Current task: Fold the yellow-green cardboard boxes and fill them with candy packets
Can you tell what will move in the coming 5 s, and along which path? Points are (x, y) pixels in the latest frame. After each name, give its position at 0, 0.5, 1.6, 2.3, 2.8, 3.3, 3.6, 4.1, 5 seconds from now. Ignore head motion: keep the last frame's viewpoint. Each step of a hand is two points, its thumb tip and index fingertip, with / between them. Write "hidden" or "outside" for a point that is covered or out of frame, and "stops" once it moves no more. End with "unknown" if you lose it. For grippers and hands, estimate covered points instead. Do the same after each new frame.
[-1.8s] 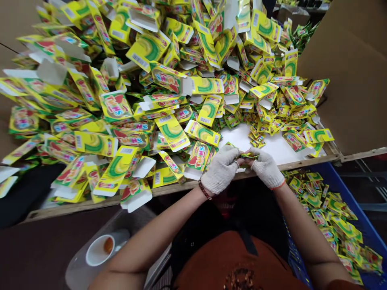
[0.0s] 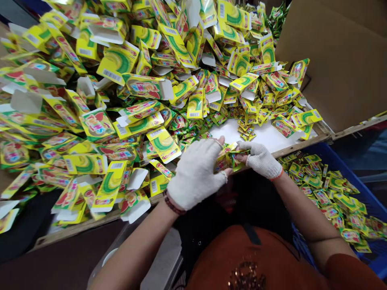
yellow-green cardboard candy box: (223, 160) (226, 155) (230, 161) (229, 159) (231, 160) (233, 163) (232, 162) (234, 166) (231, 162)
bunch of green and yellow candy packets: (238, 157) (243, 151) (245, 159) (238, 155) hidden hidden hidden hidden hidden
left hand: (230, 167)/(226, 141) (225, 164)/(223, 149) (224, 169)/(230, 156) (225, 167)/(228, 155) (228, 168)/(229, 157) (231, 171)/(233, 159) (232, 171)/(231, 160) (233, 176)/(236, 159) (234, 170)/(234, 152)
right hand: (233, 158)/(235, 157) (241, 147)/(244, 144) (242, 157)/(239, 158) (238, 151)/(238, 153) (239, 153)/(236, 154) (240, 161)/(238, 153) (240, 159)/(234, 153) (245, 168)/(238, 152) (242, 161)/(244, 160)

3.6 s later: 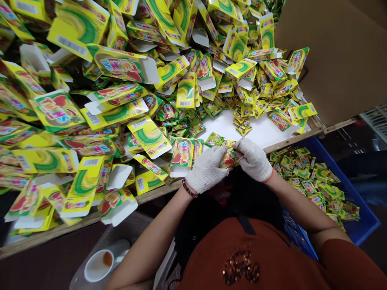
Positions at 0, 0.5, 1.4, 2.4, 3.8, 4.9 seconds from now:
yellow-green cardboard candy box: (229, 157) (230, 161) (228, 156) (224, 154) (223, 149) (221, 152)
left hand: (228, 166)/(227, 155) (229, 171)/(232, 154) (230, 165)/(230, 146) (229, 163)/(230, 155) (219, 148)/(216, 143) (216, 148)/(215, 143)
right hand: (237, 153)/(230, 147) (242, 163)/(234, 146) (239, 156)/(241, 154) (232, 159)/(221, 157) (230, 147)/(239, 139) (226, 142)/(222, 144)

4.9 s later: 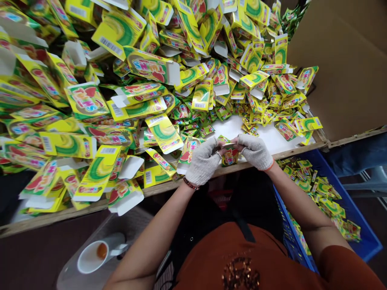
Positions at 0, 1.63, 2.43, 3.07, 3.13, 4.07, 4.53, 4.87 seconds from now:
yellow-green cardboard candy box: hidden hidden hidden hidden (199, 152) (218, 151) (226, 151) (231, 154)
bunch of green and yellow candy packets: hidden (234, 149) (231, 148) (234, 151) (236, 153) (239, 149) (249, 145) (243, 149)
left hand: (224, 150)/(224, 145) (222, 143)/(230, 140) (224, 138)/(222, 141) (235, 149)/(229, 146) (233, 150)/(228, 146) unknown
right hand: (235, 146)/(230, 147) (289, 144)/(295, 154) (242, 148)/(242, 150) (237, 148)/(236, 141) (234, 152)/(232, 145) (238, 149)/(239, 148) (248, 143)/(249, 140) (245, 147)/(245, 149)

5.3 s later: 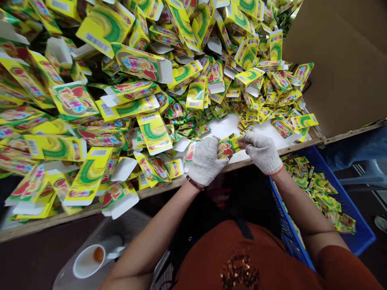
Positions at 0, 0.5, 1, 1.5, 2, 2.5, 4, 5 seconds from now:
yellow-green cardboard candy box: (225, 150) (229, 151) (227, 152) (227, 154) (228, 155) (349, 201) hidden hidden
left hand: (227, 154)/(218, 143) (228, 151)/(228, 141) (223, 146)/(223, 144) (223, 143)/(222, 146) (224, 152)/(227, 152) (197, 152)/(194, 146) (226, 140)/(222, 136) (228, 140)/(225, 136)
right hand: (240, 145)/(236, 143) (231, 151)/(224, 148) (231, 143)/(232, 143) (228, 142)/(227, 145) (232, 151)/(227, 150) (284, 123)/(274, 129) (234, 136)/(233, 134) (231, 142)/(233, 133)

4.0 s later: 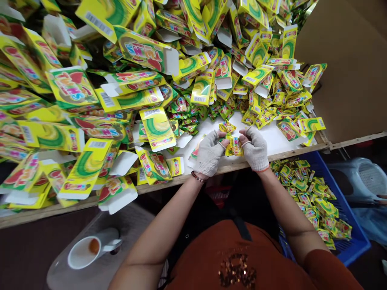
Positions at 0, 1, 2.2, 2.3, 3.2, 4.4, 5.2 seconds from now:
yellow-green cardboard candy box: (197, 151) (197, 151) (231, 152) (234, 152) (232, 148) (231, 148) (223, 154)
bunch of yellow candy packets: (233, 145) (236, 144) (251, 150) (247, 149) (240, 137) hidden hidden
left hand: (231, 140)/(226, 135) (233, 140)/(230, 135) (228, 158)/(228, 145) (229, 158)/(231, 142) (231, 152)/(227, 144) (228, 152)/(227, 137) (221, 146)/(219, 145)
right hand: (240, 136)/(238, 134) (236, 142)/(238, 133) (247, 142)/(255, 149) (245, 141)/(253, 147) (243, 124)/(245, 131) (235, 148)/(233, 152) (230, 145)/(230, 141)

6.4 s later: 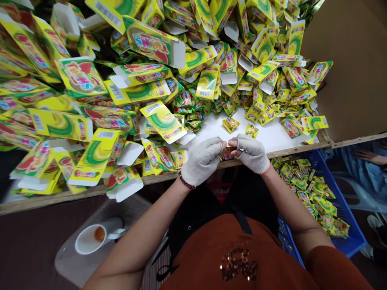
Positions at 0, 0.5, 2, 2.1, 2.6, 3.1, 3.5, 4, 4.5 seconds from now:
bunch of green and yellow candy packets: hidden hidden (226, 134) (229, 135) (242, 135) (245, 135) (239, 139) stops
left hand: (222, 152)/(229, 148) (228, 136)/(232, 137) (215, 130)/(217, 129) (221, 130)/(221, 130) (228, 138)/(222, 136) (229, 137)/(229, 131) (229, 136)/(228, 136) (241, 138)/(233, 130) (232, 132)/(231, 131)
right hand: (230, 151)/(225, 148) (239, 140)/(236, 137) (237, 133)/(238, 135) (237, 133)/(238, 134) (248, 133)/(248, 132) (252, 131)/(249, 128) (250, 133)/(246, 132) (245, 136)/(242, 138) (237, 133)/(233, 128)

